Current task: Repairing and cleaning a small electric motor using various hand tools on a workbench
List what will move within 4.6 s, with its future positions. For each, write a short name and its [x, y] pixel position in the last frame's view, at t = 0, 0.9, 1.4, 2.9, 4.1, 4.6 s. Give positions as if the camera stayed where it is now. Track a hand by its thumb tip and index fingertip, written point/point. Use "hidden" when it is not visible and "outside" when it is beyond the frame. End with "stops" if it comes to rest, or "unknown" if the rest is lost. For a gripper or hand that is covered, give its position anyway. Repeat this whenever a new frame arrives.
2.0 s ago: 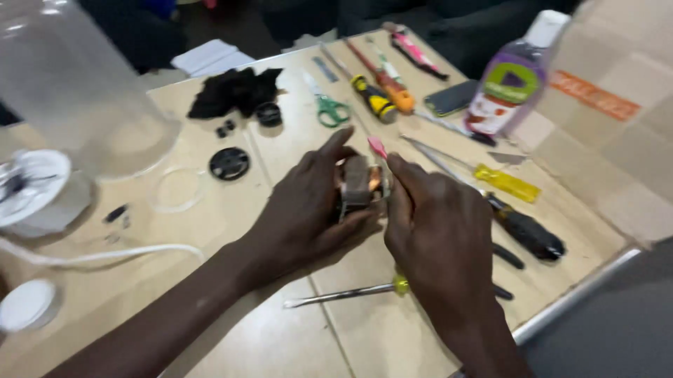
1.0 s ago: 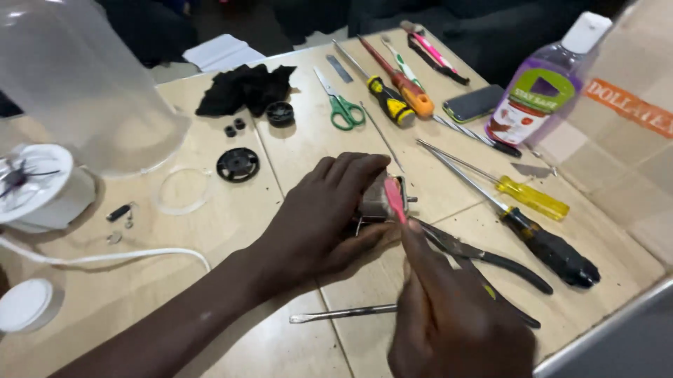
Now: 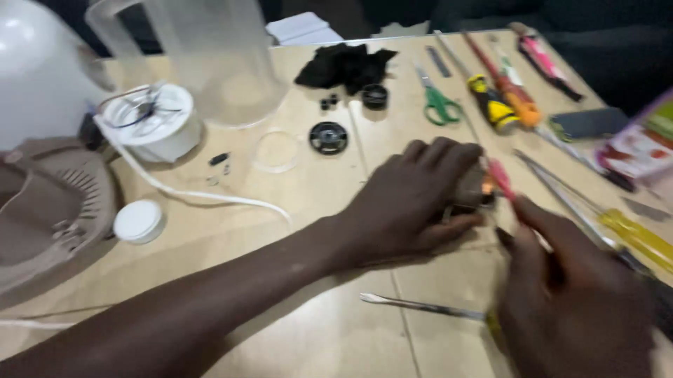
pink toothbrush with red bristles: [512, 200] [507, 257] hidden outside [603, 270] [571, 200]
black needle-nose pliers: [507, 240] [507, 240] [507, 240] [507, 240] [564, 283] [542, 213]
left hand: [481, 225]/[479, 161] [471, 234]/[480, 160] [475, 225]/[477, 150] [463, 213]/[465, 143] stops
right hand: [521, 237]/[509, 210] [518, 284]/[518, 251] unknown

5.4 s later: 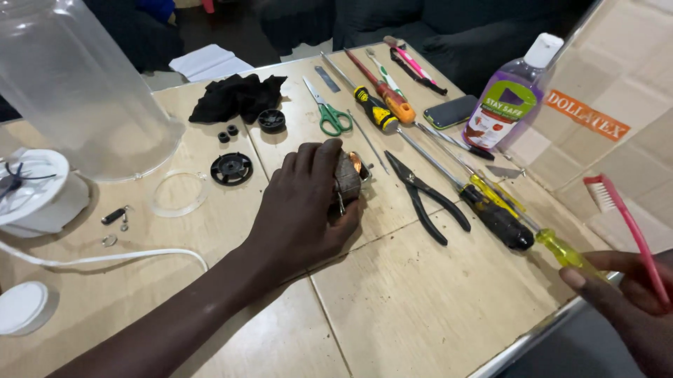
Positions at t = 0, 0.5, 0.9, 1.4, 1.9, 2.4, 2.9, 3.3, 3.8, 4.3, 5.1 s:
small electric motor: [348, 176] [348, 179] [348, 176] [349, 179] [347, 179] [354, 187] [373, 211] [376, 219] [388, 231] [414, 251] [406, 241]
pink toothbrush with red bristles: [636, 236] [634, 210] [590, 199] [560, 180] [554, 192] [579, 199] [585, 193] [587, 197] [597, 190] [611, 199] [471, 256]
yellow-handled flathead screwdriver: [539, 233] [552, 215] [527, 206] [507, 188] [504, 188] [507, 189] [506, 186] stops
left hand: [357, 205]/[343, 146] [358, 206]/[343, 146] [356, 207]/[343, 146] [357, 206]/[341, 144] [356, 206]/[342, 146] [363, 216]/[353, 153] [387, 258]/[376, 156] [355, 204]/[358, 191] [385, 263]/[395, 196] [423, 298]/[417, 212] [410, 277]/[419, 201]
right hand: [567, 269]/[580, 263] [576, 240]/[593, 242] [544, 224]/[557, 229] [526, 207]/[533, 216] [539, 210]/[543, 210] [558, 212]/[551, 213] [566, 210]/[555, 209] [567, 211]/[557, 209] [603, 212]/[566, 211] [621, 222]/[592, 222] [499, 286]/[486, 252]

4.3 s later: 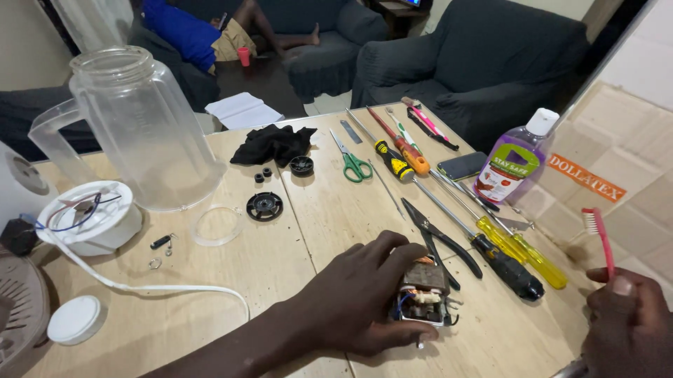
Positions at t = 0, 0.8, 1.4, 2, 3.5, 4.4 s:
small electric motor: [424, 291] [417, 281] [413, 280] [414, 277] [416, 283] [414, 289]
pink toothbrush with red bristles: [608, 254] [478, 300] [467, 291] [518, 317] [457, 325] outside
left hand: [431, 334]/[427, 255] [420, 313]/[428, 245] [416, 315]/[429, 245] [415, 313]/[429, 244] [426, 320]/[430, 248] [410, 327]/[422, 253]
right hand: [622, 277]/[596, 276] [508, 334]/[494, 298] [502, 323]/[487, 293] [546, 335]/[537, 319] [471, 343]/[463, 323] [438, 241]/[437, 246]

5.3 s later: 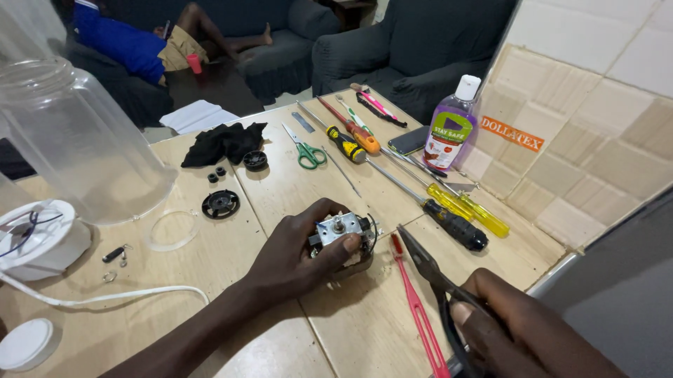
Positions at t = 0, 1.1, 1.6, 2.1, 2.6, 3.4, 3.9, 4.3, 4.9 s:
small electric motor: [343, 242] [345, 242] [348, 238] [349, 236] [350, 235] [357, 244] [342, 225] [342, 231] [341, 241]
black needle-nose pliers: [443, 286] [404, 270] [411, 257] [409, 258] [411, 257] [411, 268] [465, 280] [446, 277] [438, 263]
left hand: [356, 238]/[352, 228] [361, 241]/[357, 226] [365, 240]/[361, 225] [362, 238]/[358, 227] [360, 233]/[356, 228] [372, 277]/[361, 224] [359, 250]/[356, 220] [343, 252]/[354, 218] [341, 273]/[362, 219]
right hand: [447, 305]/[464, 334] [410, 284]/[404, 267] [418, 288]/[410, 299] [399, 276]/[422, 300] [396, 274]/[424, 295] [401, 297]/[397, 315] [479, 307]/[449, 288] [456, 292]/[452, 321] [450, 279]/[429, 285]

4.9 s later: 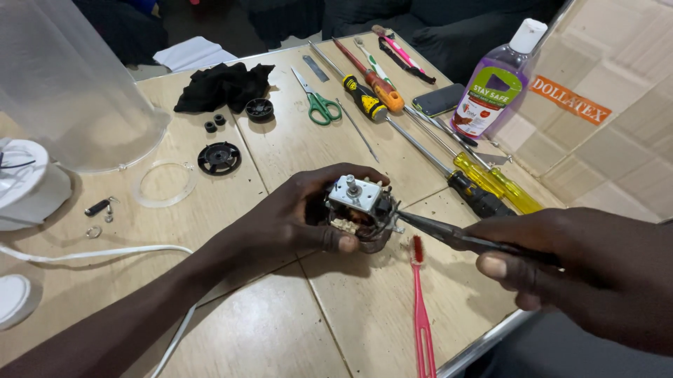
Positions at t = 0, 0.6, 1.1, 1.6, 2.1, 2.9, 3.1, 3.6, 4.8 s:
small electric motor: [360, 210] [362, 214] [367, 211] [359, 204] [361, 200] [356, 205] [359, 207] [363, 210] [366, 231]
black needle-nose pliers: [468, 242] [475, 243] [468, 249] [455, 265] [452, 269] [456, 264] [452, 265] [462, 260] [446, 287]
left hand: [359, 249]/[384, 185] [361, 251]/[389, 184] [388, 177]/[381, 199] [376, 172]/[368, 196] [376, 170]/[362, 200] [375, 176]/[353, 200] [380, 180]/[368, 200] [383, 182]/[374, 203] [390, 207]/[382, 208]
right hand: [478, 260]/[450, 262] [483, 257]/[462, 260] [460, 260]/[501, 304] [447, 278]/[481, 313] [443, 286]/[468, 318] [451, 281]/[454, 311] [448, 272]/[444, 303] [458, 280]/[437, 297] [458, 295]/[435, 316]

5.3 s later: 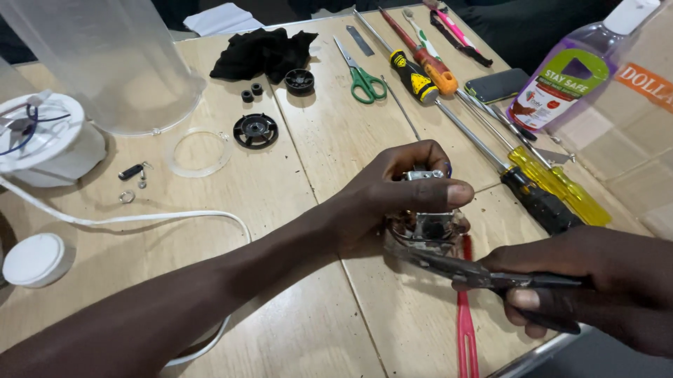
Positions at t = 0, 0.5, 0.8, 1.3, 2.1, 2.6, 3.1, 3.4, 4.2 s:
black needle-nose pliers: [488, 278] [503, 296] [493, 293] [498, 308] [490, 304] [481, 306] [516, 322] [493, 291] [473, 272]
left hand: [464, 196]/[441, 184] [473, 188]/[444, 190] [467, 193]/[445, 194] [471, 197]/[445, 196] [467, 195]/[436, 196] [470, 198]/[438, 198] [461, 198]/[429, 201] [461, 202]/[435, 207] [458, 201]/[438, 206]
right hand: [502, 292]/[503, 315] [522, 316]/[519, 353] [512, 310]/[457, 324] [510, 332]/[508, 370] [490, 327]/[517, 356] [478, 327]/[503, 355] [540, 353]/[502, 352] [505, 311]/[494, 340] [489, 289]/[447, 303]

